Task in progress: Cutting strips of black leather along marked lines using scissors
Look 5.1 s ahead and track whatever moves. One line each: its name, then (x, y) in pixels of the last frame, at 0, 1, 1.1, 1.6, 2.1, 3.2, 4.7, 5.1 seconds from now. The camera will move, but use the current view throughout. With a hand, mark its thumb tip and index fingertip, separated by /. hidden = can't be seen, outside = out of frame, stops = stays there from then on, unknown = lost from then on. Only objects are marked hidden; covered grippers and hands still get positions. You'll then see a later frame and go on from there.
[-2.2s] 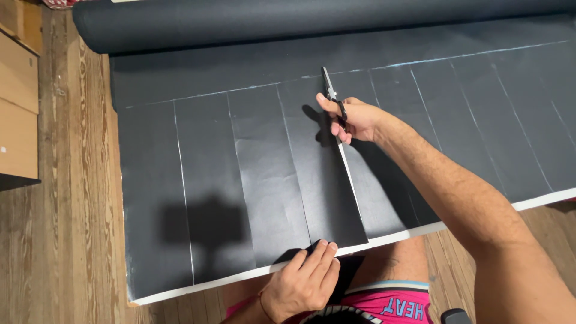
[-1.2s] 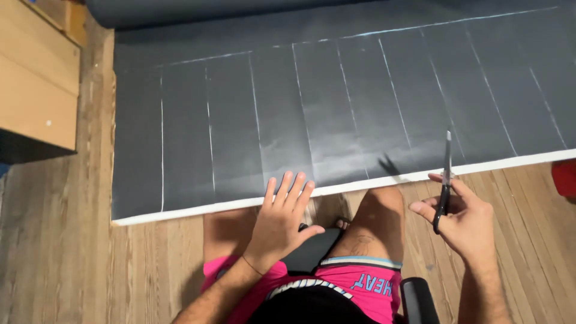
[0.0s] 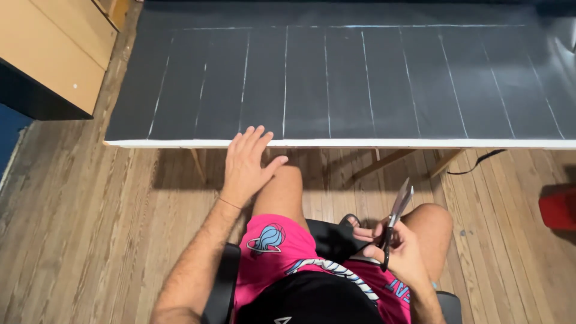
black-handled scissors: (393, 223) (337, 169) (336, 168) (335, 155) (334, 155) (332, 151) (323, 102) (324, 93)
black leather sheet with marked lines: (333, 76) (333, 76) (333, 76) (318, 81) (315, 81) (310, 82) (295, 71) (292, 70)
left hand: (284, 158)/(270, 135) (303, 133)/(313, 124) (301, 136)/(312, 129) (302, 131)/(305, 125) (298, 129)/(304, 123) (295, 129)/(303, 124) (295, 118)/(298, 116) (294, 119)/(298, 117)
right hand: (365, 252)/(374, 236) (330, 178)/(325, 195) (328, 177)/(325, 194) (325, 168)/(327, 183) (322, 166)/(323, 182) (321, 160)/(324, 179) (315, 105)/(321, 135) (313, 97)/(322, 127)

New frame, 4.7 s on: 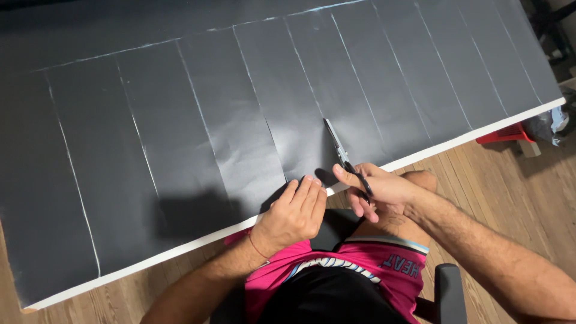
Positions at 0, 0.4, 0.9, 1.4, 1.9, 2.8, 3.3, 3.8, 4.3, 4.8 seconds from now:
black-handled scissors: (345, 159) (339, 142) (332, 121) (324, 95) (312, 69) (299, 38) (336, 88) (454, 210) (417, 207) (409, 196)
black leather sheet with marked lines: (284, 112) (279, 112) (281, 105) (283, 102) (281, 100) (282, 100) (286, 99) (311, 116) (311, 116) (312, 101)
left hand: (325, 199)/(323, 190) (324, 200)/(322, 190) (321, 196)/(323, 187) (323, 193)/(324, 186) (323, 192)/(325, 185) (322, 195)/(324, 187) (324, 194)/(327, 186) (351, 203)/(342, 177) (364, 179)/(367, 170) (367, 179)/(371, 169)
right hand: (335, 165)/(358, 205) (328, 152)/(350, 188) (318, 130)/(344, 173) (310, 103)/(337, 146) (299, 76)/(323, 118) (283, 41)/(307, 82) (326, 96)/(352, 148) (428, 229)/(443, 228) (421, 216)/(409, 231) (411, 213)/(412, 227)

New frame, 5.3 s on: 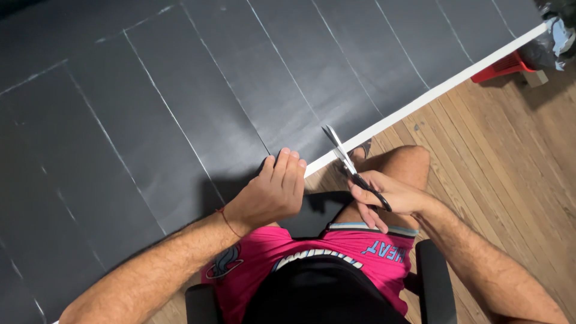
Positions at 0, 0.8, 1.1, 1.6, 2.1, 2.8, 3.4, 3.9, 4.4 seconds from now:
black-handled scissors: (352, 169) (350, 168) (349, 168) (349, 168) (345, 159) (341, 150) (327, 134) (316, 119) (310, 103)
black leather sheet with marked lines: (216, 99) (215, 102) (214, 103) (214, 103) (215, 103) (210, 105) (206, 98) stops
right hand: (354, 188)/(361, 206) (348, 191)/(358, 202) (348, 191)/(359, 203) (344, 191)/(358, 205) (341, 179)/(359, 197) (335, 166)/(364, 193) (317, 148)/(349, 180) (304, 133)/(336, 166) (300, 118)/(325, 143)

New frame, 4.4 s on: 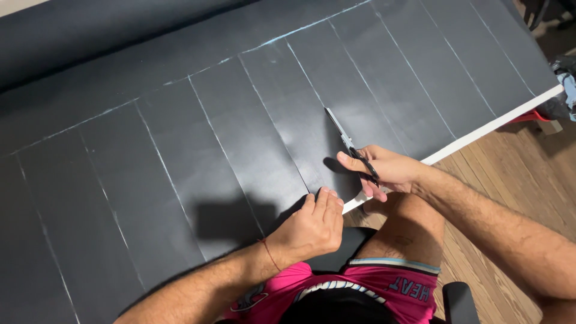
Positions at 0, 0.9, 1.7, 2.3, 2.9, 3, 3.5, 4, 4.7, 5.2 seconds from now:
black-handled scissors: (349, 145) (328, 105) (310, 75) (303, 63) (302, 59) (308, 69) (478, 150) (525, 182) (462, 212) (445, 197)
black leather sheet with marked lines: (261, 138) (261, 136) (261, 136) (262, 138) (262, 139) (263, 139) (266, 139) (292, 145) (288, 135) (288, 135)
left hand: (340, 208)/(339, 199) (340, 203)/(337, 195) (337, 206)/(338, 198) (336, 209)/(337, 198) (336, 213)/(339, 200) (333, 214)/(337, 200) (339, 224)/(348, 205) (327, 186)/(337, 184) (401, 189)/(389, 177) (394, 193)/(392, 178)
right hand: (340, 158)/(362, 182) (315, 117)/(347, 152) (295, 84)/(328, 118) (286, 70)/(319, 101) (287, 60)/(315, 80) (295, 71)/(326, 112) (458, 182)/(447, 166) (514, 232)/(473, 186) (468, 226)/(452, 238) (446, 213)/(444, 223)

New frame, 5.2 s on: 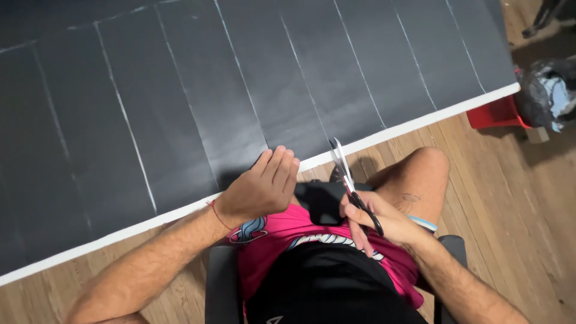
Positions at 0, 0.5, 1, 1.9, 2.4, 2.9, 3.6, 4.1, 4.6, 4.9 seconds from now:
black-handled scissors: (351, 188) (342, 171) (343, 172) (344, 174) (342, 174) (342, 173) (341, 169) (338, 163) (337, 156) (334, 149)
black leather sheet with marked lines: (189, 95) (193, 88) (188, 89) (186, 93) (185, 92) (182, 92) (180, 88) stops
left hand: (292, 177)/(296, 161) (290, 180)/(287, 163) (290, 173)/(289, 162) (293, 172)/(290, 163) (292, 172)/(290, 163) (292, 172)/(287, 162) (302, 156)/(300, 153) (298, 158)/(299, 152) (298, 156)/(299, 151) (299, 153)/(297, 151)
right hand: (345, 205)/(346, 216) (335, 195)/(341, 206) (338, 192)/(342, 207) (335, 195)/(346, 208) (335, 197)/(348, 211) (334, 196)/(349, 212) (336, 190)/(346, 206) (333, 183)/(342, 203) (330, 172)/(345, 196) (324, 159)/(342, 194)

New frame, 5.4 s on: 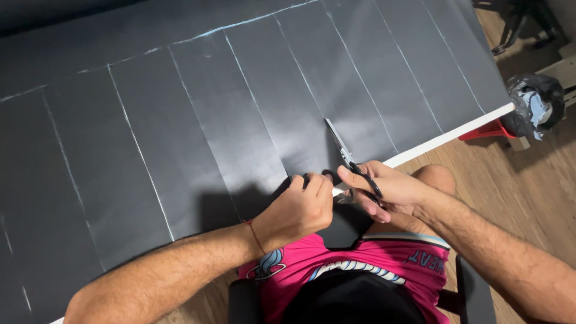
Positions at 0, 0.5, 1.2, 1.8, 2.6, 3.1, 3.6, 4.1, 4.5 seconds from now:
black-handled scissors: (348, 159) (338, 138) (323, 106) (310, 77) (292, 45) (285, 32) (369, 110) (477, 184) (460, 212)
black leather sheet with marked lines: (198, 126) (198, 126) (199, 129) (193, 125) (190, 127) (191, 131) (191, 132) (223, 163) (250, 159)
left hand: (320, 193)/(325, 179) (325, 191)/(324, 178) (325, 190)/(326, 174) (324, 190)/(325, 174) (326, 196)/(325, 180) (325, 197)/(325, 181) (327, 192)/(319, 200) (367, 279)/(331, 202) (382, 202)/(363, 209)
right hand: (340, 168)/(370, 206) (327, 148)/(359, 185) (308, 117)/(345, 150) (294, 87)/(330, 118) (273, 51)/(309, 83) (267, 36)/(301, 63) (361, 124)/(391, 159) (449, 209)/(444, 183) (457, 231)/(429, 220)

